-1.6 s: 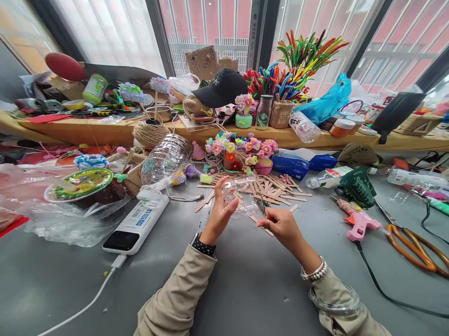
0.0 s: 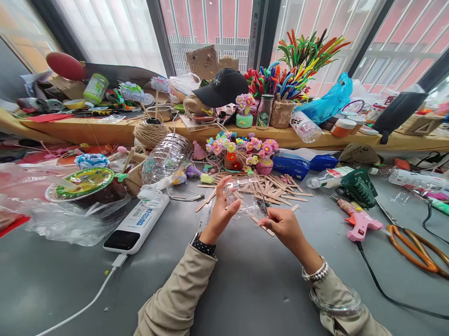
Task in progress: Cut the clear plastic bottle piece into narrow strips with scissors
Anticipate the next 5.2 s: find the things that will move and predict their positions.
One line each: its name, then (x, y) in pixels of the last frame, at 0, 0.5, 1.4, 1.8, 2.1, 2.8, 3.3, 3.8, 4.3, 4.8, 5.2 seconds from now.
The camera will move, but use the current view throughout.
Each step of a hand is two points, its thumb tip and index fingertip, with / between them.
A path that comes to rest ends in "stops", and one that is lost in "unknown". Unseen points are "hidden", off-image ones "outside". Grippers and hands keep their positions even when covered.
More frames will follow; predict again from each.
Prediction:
small dark scissors: (265, 207) (266, 209) (263, 209) (263, 208) (277, 198) (283, 196) (284, 197) (273, 201) (263, 207) stops
left hand: (239, 200)/(230, 178) (240, 201)/(231, 179) (234, 194)/(226, 177) (234, 192)/(227, 177) (212, 184)/(232, 178) (224, 197)/(238, 180) (229, 200)/(240, 181) (213, 186)/(231, 174) (213, 188)/(229, 172) (216, 189)/(231, 175) (219, 189)/(232, 176)
right hand: (256, 218)/(276, 227) (257, 221)/(277, 228) (252, 224)/(272, 229) (252, 221)/(274, 229) (267, 204)/(271, 221) (269, 199)/(265, 206) (270, 198)/(267, 206) (271, 203)/(264, 216) (254, 215)/(273, 226) (256, 213)/(271, 224) (259, 211)/(274, 224)

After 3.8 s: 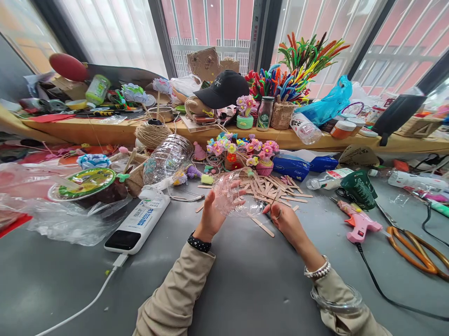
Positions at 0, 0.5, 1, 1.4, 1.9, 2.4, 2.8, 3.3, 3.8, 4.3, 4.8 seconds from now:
clear plastic bottle piece: (237, 193) (235, 193) (237, 195) (239, 197) (244, 199) (240, 197) (241, 197) (241, 198) (243, 200) stops
small dark scissors: (274, 202) (263, 208) (263, 208) (265, 208) (267, 208) (266, 207) (267, 207) (267, 208) (267, 207) (270, 204) (274, 204)
left hand: (213, 187)/(232, 175) (214, 188)/(230, 173) (216, 190)/(232, 176) (220, 190)/(233, 177) (224, 191)/(239, 183) (221, 188)/(235, 179) (224, 190)/(234, 178) (224, 190)/(234, 180) (229, 194)/(238, 182) (224, 186)/(239, 186) (227, 188)/(241, 188)
right hand: (272, 204)/(264, 217) (254, 215)/(273, 226) (256, 214)/(271, 225) (259, 212)/(274, 224) (261, 211)/(273, 225) (259, 211)/(273, 224) (262, 212)/(275, 224) (262, 213)/(275, 225) (266, 214)/(275, 225) (265, 208)/(276, 223) (267, 206)/(278, 219)

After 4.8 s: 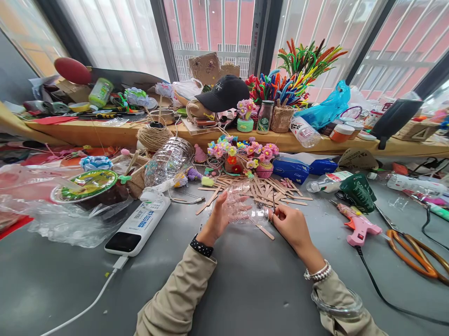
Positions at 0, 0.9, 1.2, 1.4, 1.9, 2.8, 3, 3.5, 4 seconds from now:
clear plastic bottle piece: (246, 204) (246, 218) stops
left hand: (227, 190)/(241, 190) (230, 191)/(250, 198) (231, 191)/(252, 204) stops
right hand: (268, 208)/(278, 222) (263, 214)/(274, 219) (262, 219)/(277, 222) (263, 222)/(280, 224) (265, 219)/(282, 226) (264, 220)/(282, 226) (265, 218)/(283, 226) (266, 217)/(283, 225) (266, 214)/(285, 225)

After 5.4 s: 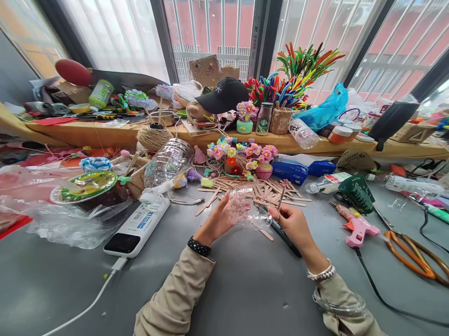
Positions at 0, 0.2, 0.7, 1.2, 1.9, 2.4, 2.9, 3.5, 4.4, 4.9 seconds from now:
clear plastic bottle piece: (248, 208) (250, 208) (244, 197) (237, 194) (236, 197) (239, 203) (241, 207) (243, 210) (243, 209) (238, 201)
small dark scissors: (280, 202) (283, 201) (274, 204) (283, 205) (274, 204) (267, 207) (266, 211) (268, 210) (269, 208) (263, 214)
left hand: (227, 192)/(245, 196) (232, 194)/(248, 197) (231, 198)/(232, 183) (225, 194)/(229, 181) (227, 193)/(229, 183) (233, 200)/(232, 184) (232, 203)/(236, 184) (230, 199)/(240, 188) (229, 198)/(240, 190) (230, 205)/(230, 179)
right hand: (269, 208)/(276, 221) (271, 205)/(272, 217) (266, 207)/(269, 225) (267, 209)/(272, 214) (266, 206)/(270, 224) (262, 212)/(270, 224) (256, 218)/(270, 227) (258, 217)/(277, 228) (261, 213)/(278, 226) (254, 222)/(272, 233)

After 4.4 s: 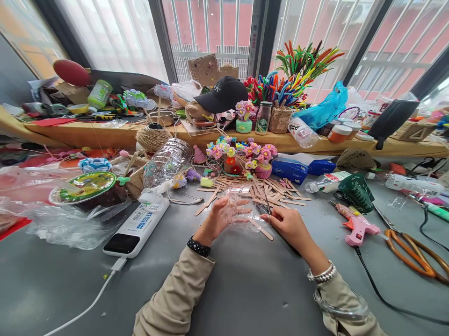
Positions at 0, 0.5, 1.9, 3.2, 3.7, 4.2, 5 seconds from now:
clear plastic bottle piece: (242, 209) (237, 201) (238, 195) (244, 202) (239, 199) (238, 197) (243, 201)
left hand: (228, 198)/(240, 189) (229, 204)/(229, 178) (224, 195)/(228, 179) (226, 198)/(236, 182) (226, 198)/(230, 179) stops
right hand: (261, 213)/(277, 226) (253, 222)/(272, 232) (256, 216)/(272, 228) (266, 212)/(275, 224) (260, 216)/(273, 227) (264, 208)/(272, 225) (264, 207)/(270, 223)

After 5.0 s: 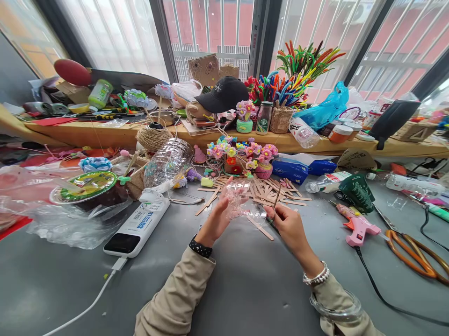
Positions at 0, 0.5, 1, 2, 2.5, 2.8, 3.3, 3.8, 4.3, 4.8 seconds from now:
clear plastic bottle piece: (243, 201) (234, 194) (234, 196) (235, 195) (234, 192) (234, 194) (234, 193) (235, 194) (244, 201) (234, 193)
small dark scissors: (276, 203) (259, 213) (259, 215) (261, 213) (262, 210) (261, 212) (261, 212) (262, 211) (270, 209) (262, 211)
left hand: (227, 196)/(231, 178) (225, 202)/(223, 176) (229, 206)/(221, 174) (231, 205)/(222, 175) (225, 201)/(223, 176) (228, 203)/(223, 176) (225, 200)/(223, 176) (227, 206)/(228, 178) (235, 211)/(232, 180) (225, 200)/(223, 176)
right hand: (265, 207)/(270, 223) (250, 220)/(258, 234) (251, 221)/(263, 233) (252, 218)/(267, 232) (254, 215)/(268, 229) (252, 218)/(266, 231) (252, 219)/(267, 232) (254, 217)/(268, 232) (265, 214)/(271, 226) (256, 217)/(269, 230)

